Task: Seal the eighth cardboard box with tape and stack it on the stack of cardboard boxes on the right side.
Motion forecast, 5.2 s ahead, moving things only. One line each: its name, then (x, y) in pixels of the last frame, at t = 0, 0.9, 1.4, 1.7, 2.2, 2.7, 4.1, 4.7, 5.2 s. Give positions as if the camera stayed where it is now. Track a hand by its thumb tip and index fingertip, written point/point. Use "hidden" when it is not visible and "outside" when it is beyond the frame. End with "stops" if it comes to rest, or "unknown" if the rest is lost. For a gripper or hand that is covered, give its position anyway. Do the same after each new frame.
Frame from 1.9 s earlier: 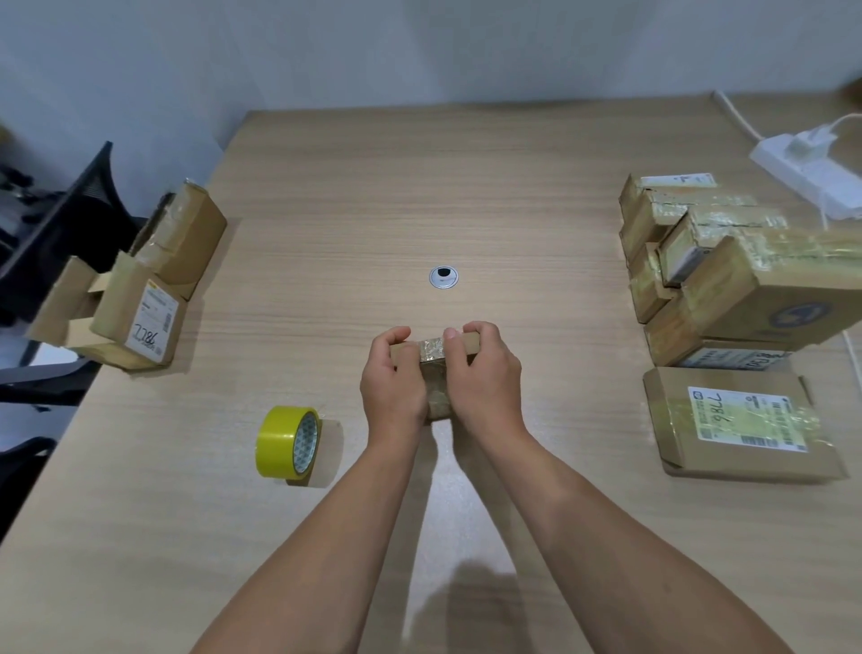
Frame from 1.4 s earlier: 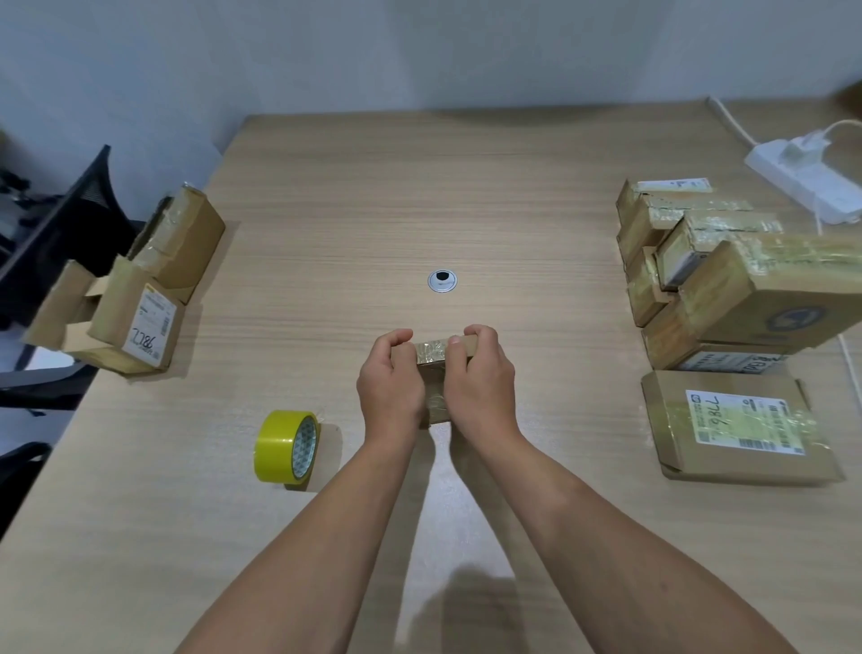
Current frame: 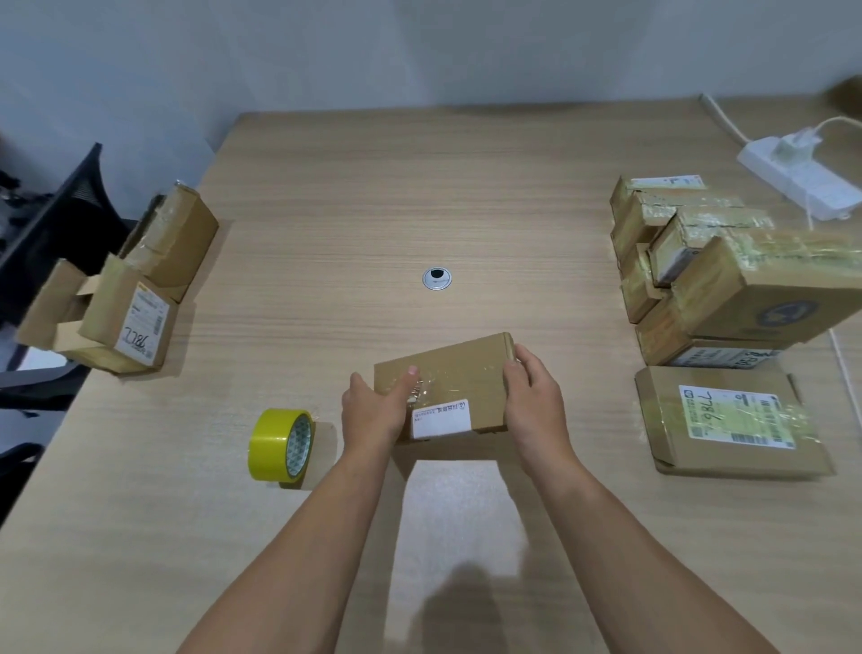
flat cardboard box with small white label: (446, 387) (443, 408) (443, 413) (440, 410) (441, 414) (440, 409) (411, 405) (415, 400) (432, 383)
left hand: (412, 364)/(358, 373) (380, 393)/(372, 384) (429, 401)/(369, 387) (396, 396)/(374, 388) (415, 392)/(368, 390) (374, 394)/(365, 380) (392, 373)/(394, 363) (380, 373)/(398, 371) (362, 373)/(355, 347)
right hand: (509, 360)/(506, 341) (503, 389)/(505, 387) (451, 401)/(516, 382) (482, 390)/(503, 382) (453, 394)/(503, 389) (478, 394)/(502, 389) (409, 376)/(412, 364) (433, 367)/(411, 354) (493, 400)/(493, 392)

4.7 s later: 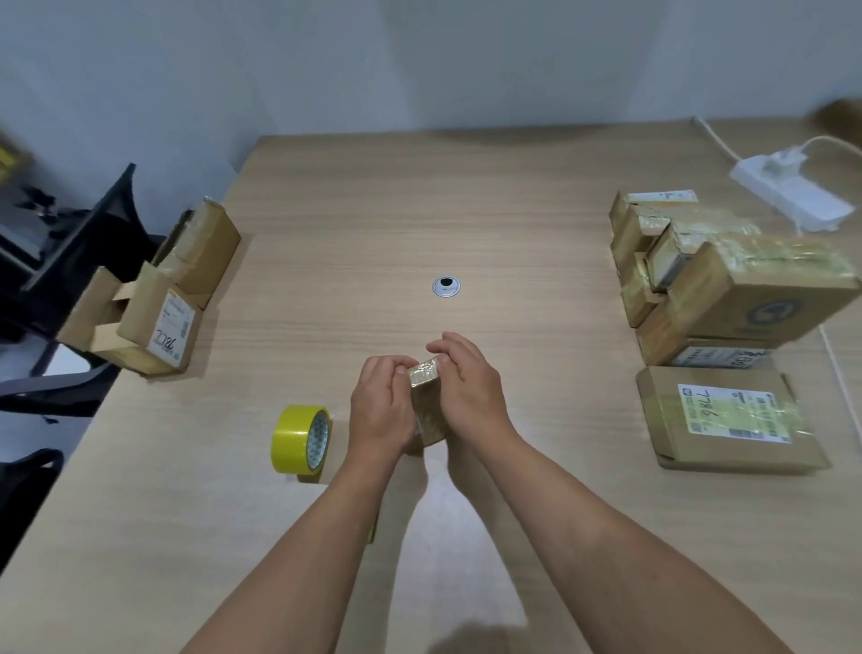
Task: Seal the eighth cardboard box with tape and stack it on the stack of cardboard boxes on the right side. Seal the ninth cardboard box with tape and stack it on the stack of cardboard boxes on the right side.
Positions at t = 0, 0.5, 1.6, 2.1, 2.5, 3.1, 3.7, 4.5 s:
flat cardboard box with small white label: (427, 398) (440, 382) (611, 415) (718, 411) (720, 410) (727, 409) stops
left hand: (398, 366)/(414, 365) (381, 366)/(374, 343) (581, 415)/(574, 401) (702, 408)/(705, 393) (711, 410)/(713, 395) (595, 430)/(569, 405) (329, 559)/(316, 534) (215, 539)/(208, 516)
right hand: (447, 361)/(426, 350) (502, 393)/(502, 388) (720, 406)/(701, 402) (827, 423)/(826, 416) (815, 417)/(821, 412) (665, 406)/(642, 398) (383, 527)/(374, 530) (256, 500)/(256, 512)

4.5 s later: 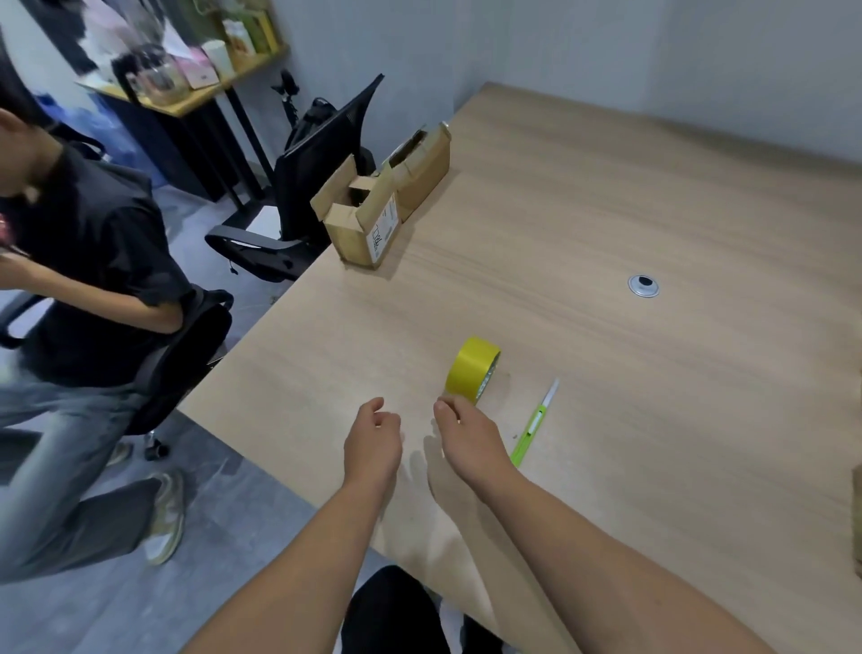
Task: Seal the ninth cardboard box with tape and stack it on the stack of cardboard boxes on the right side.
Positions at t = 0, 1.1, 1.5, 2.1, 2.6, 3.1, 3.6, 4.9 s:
small cardboard box with flaps and shipping label: (360, 216) (370, 235) (369, 237) (413, 245) (560, 278) (617, 404) (610, 408) (604, 421)
left hand: (389, 418)/(381, 396) (323, 227)/(335, 229) (335, 227)/(350, 234) (375, 247)/(388, 249) (524, 276)/(549, 291) (586, 372)/(613, 385) (565, 383)/(576, 406) (506, 320)/(519, 308)
right hand: (443, 401)/(433, 412) (386, 234)/(383, 241) (378, 229)/(381, 232) (431, 251)/(408, 245) (609, 302)/(587, 298) (704, 416)/(661, 426) (726, 395)/(690, 385) (662, 400)/(665, 394)

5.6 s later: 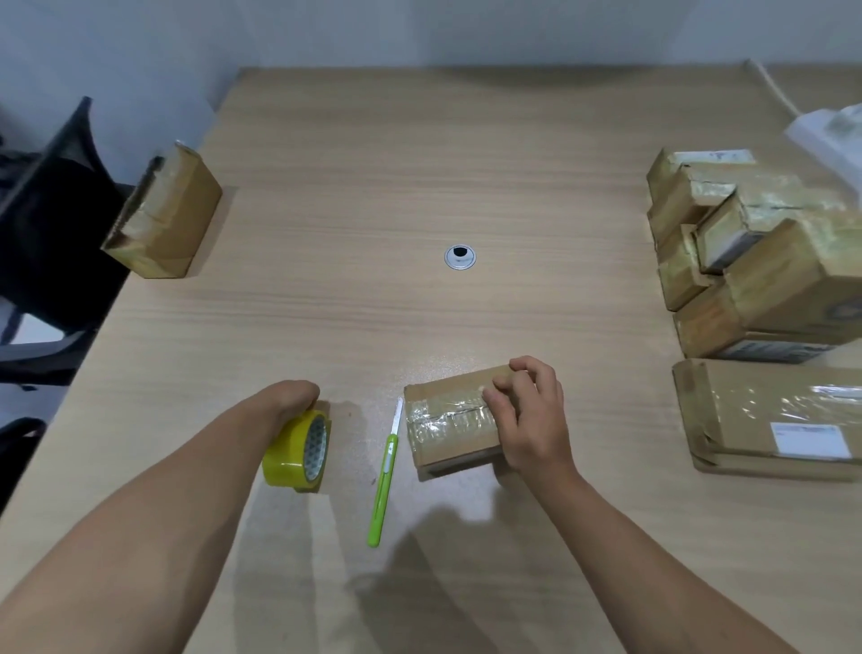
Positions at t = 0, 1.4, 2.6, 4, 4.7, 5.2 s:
small cardboard box with flaps and shipping label: (461, 421) (492, 446) (489, 447) (467, 433) (460, 428) (447, 426)
yellow tape roll: (296, 449) (478, 415) (492, 418) (454, 415) (414, 434) (349, 445)
left hand: (307, 402)/(311, 410) (518, 379)/(496, 371) (510, 378)/(505, 376) (484, 385)/(439, 404) (421, 403)/(380, 424) (396, 406)/(351, 424)
right hand: (489, 390)/(491, 395) (567, 389)/(518, 381) (539, 383)/(525, 396) (525, 392)/(524, 410) (517, 388)/(514, 401) (515, 389)/(513, 405)

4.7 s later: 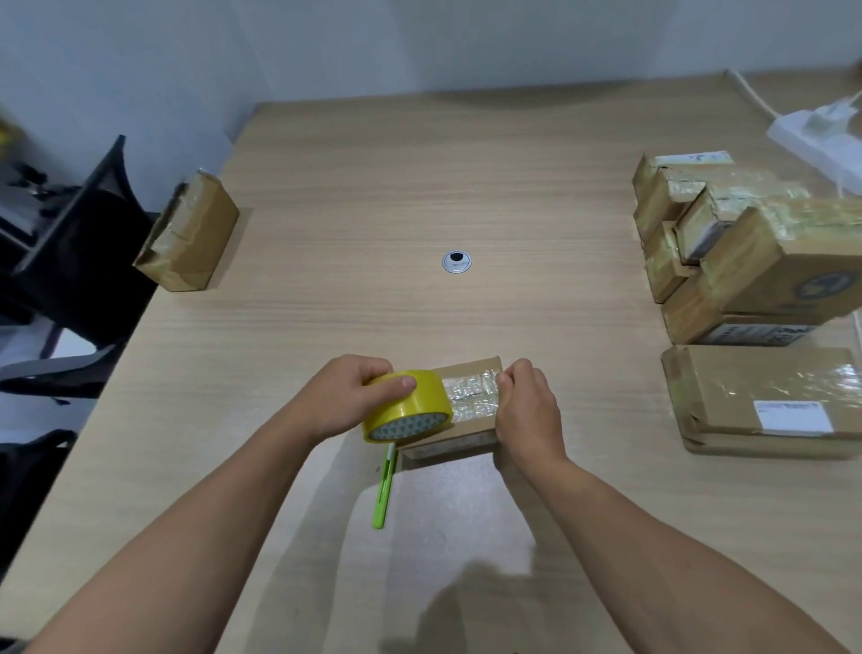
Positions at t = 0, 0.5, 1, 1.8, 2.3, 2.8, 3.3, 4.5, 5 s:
small cardboard box with flaps and shipping label: (455, 411) (443, 411) (443, 410) (464, 408) (475, 434) (476, 433) (476, 415) (469, 415) (469, 412)
yellow tape roll: (407, 406) (354, 424) (361, 434) (403, 376) (491, 389) (495, 390) (431, 384) (400, 387) (373, 406)
left hand: (414, 380)/(378, 402) (395, 390)/(354, 407) (395, 404)/(358, 421) (399, 355)/(398, 368) (507, 372)/(491, 377) (517, 373)/(480, 383) (469, 367)/(433, 371) (426, 363)/(382, 378) (408, 382)/(372, 397)
right hand: (507, 372)/(506, 385) (505, 374)/(504, 389) (504, 374)/(502, 390) (532, 408)/(516, 420) (519, 377)/(508, 353) (526, 417)/(502, 372) (518, 377)/(509, 366) (494, 373)/(480, 364) (500, 374)/(486, 365)

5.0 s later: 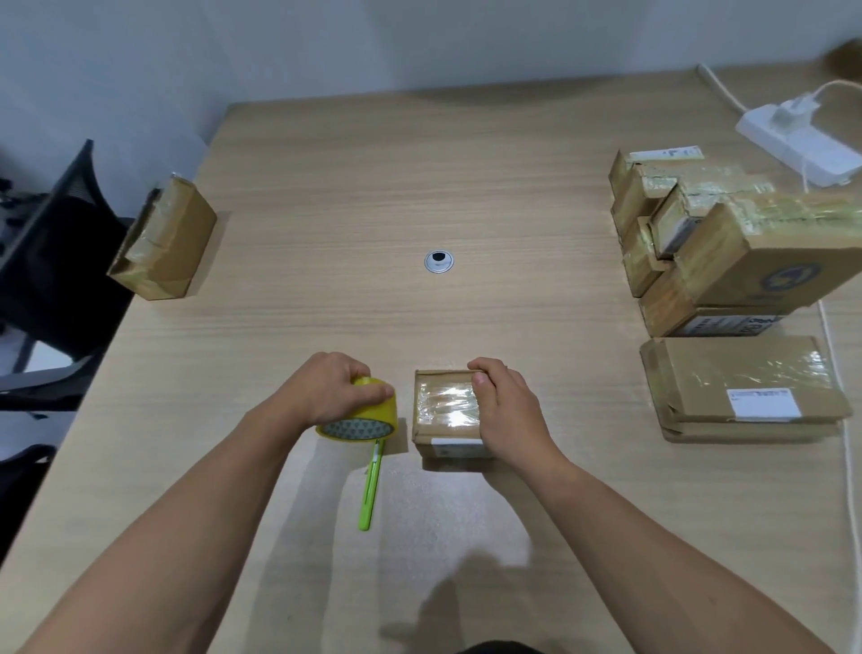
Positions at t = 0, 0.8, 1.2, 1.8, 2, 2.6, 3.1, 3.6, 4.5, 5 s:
small cardboard box with flaps and shipping label: (453, 413) (476, 404) (490, 419) (497, 420) (500, 412) (489, 409) (486, 410) (485, 411) (477, 416) (479, 416)
yellow tape roll: (357, 411) (420, 388) (490, 389) (508, 386) (471, 390) (421, 395) (402, 406) (402, 421) stops
green utility knife: (372, 479) (372, 479) (372, 479) (372, 479) (372, 479) (372, 479) (372, 479) (372, 479) (369, 487) (333, 399)
left hand: (390, 385)/(355, 402) (448, 377)/(436, 371) (538, 363)/(483, 372) (543, 378)/(500, 383) (511, 379)/(470, 380) (435, 365)/(400, 382) (424, 379)/(400, 393) (423, 396)/(404, 411) (366, 443)/(365, 440) (332, 418)/(327, 415)
right hand: (482, 373)/(468, 365) (526, 373)/(522, 352) (538, 355)/(530, 339) (537, 366)/(528, 351) (538, 369)/(529, 355) (534, 369)/(526, 355) (533, 367)/(521, 355) (533, 367)/(519, 355) (471, 375)/(470, 377) (473, 376)/(472, 380)

